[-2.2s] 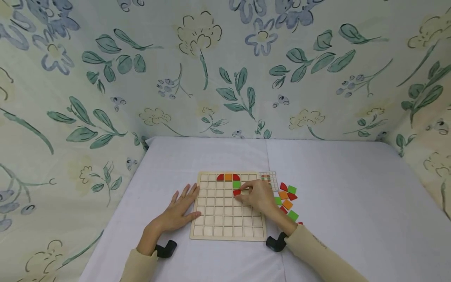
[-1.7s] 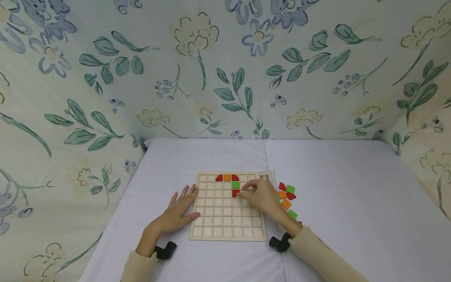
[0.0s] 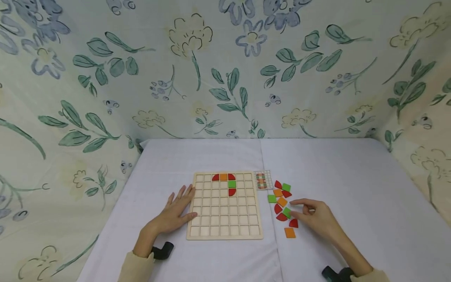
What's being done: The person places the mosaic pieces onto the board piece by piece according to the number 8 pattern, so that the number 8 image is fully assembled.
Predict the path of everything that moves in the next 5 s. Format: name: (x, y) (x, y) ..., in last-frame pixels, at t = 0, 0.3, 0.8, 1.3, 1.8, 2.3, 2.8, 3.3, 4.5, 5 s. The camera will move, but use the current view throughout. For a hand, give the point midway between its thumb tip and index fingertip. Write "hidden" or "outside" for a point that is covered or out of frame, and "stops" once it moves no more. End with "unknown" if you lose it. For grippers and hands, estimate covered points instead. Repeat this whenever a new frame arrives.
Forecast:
orange square tile: (283, 202) (282, 202) (285, 202) (286, 202) (281, 197) (245, 192) (226, 191) stops
right hand: (295, 210) (288, 205) (290, 204) (292, 205) (287, 200) (251, 194) (230, 194) (228, 195) (229, 191) (268, 189)

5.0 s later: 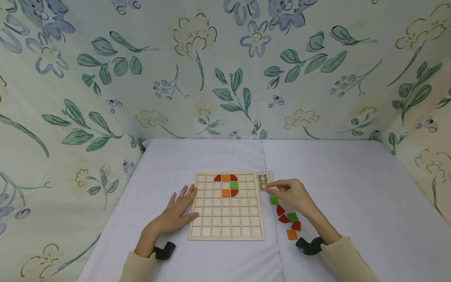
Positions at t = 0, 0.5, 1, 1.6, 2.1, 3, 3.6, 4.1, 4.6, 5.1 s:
red quarter-circle tile: (297, 226) (297, 226) (297, 226) (297, 221) (297, 218) (299, 215) (298, 212) (271, 199) (236, 189) (217, 194)
right hand: (271, 190) (294, 206) (300, 225) (302, 222) (304, 218) (304, 216) (304, 214) (276, 200) (240, 191) (221, 194)

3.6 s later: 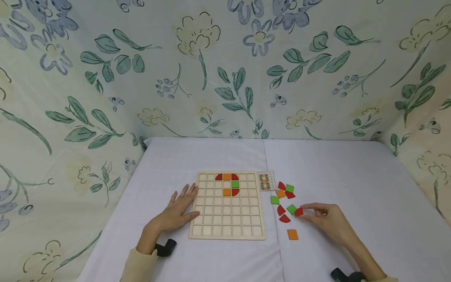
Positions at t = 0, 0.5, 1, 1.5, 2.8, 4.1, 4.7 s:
red quarter-circle tile: (299, 211) (272, 198) (238, 188) (219, 192) stops
right hand: (305, 214) (277, 200) (242, 190) (222, 193) (221, 193) (293, 181) (297, 189)

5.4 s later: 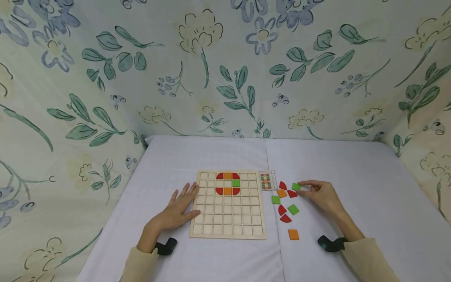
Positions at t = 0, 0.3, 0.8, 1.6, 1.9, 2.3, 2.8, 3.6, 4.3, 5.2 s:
green square tile: (296, 186) (296, 186) (287, 180) (232, 181) (222, 184) stops
right hand: (304, 189) (304, 189) (293, 182) (237, 183) (226, 185) (224, 185) (225, 185) (225, 183) (283, 189) (298, 196)

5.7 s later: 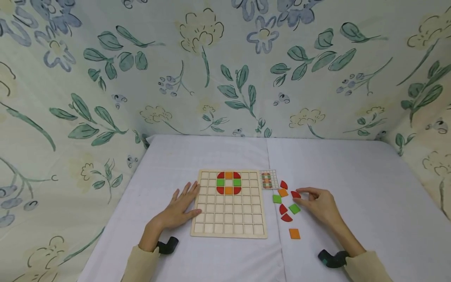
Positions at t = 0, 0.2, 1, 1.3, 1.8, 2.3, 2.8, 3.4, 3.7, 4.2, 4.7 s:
red quarter-circle tile: (296, 194) (296, 194) (290, 192) (271, 194) (241, 198) (238, 198) stops
right hand: (300, 196) (300, 196) (294, 195) (274, 197) (243, 200) (239, 201) (241, 201) (256, 197) (282, 199) (299, 207) (292, 197)

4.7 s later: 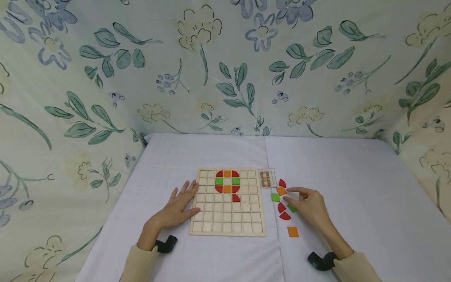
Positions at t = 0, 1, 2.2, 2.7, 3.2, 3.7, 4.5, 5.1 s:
orange square tile: (281, 191) (285, 191) (272, 189) (254, 191) (237, 197) (228, 197) stops
right hand: (291, 196) (291, 193) (278, 192) (257, 194) (240, 199) (231, 200) stops

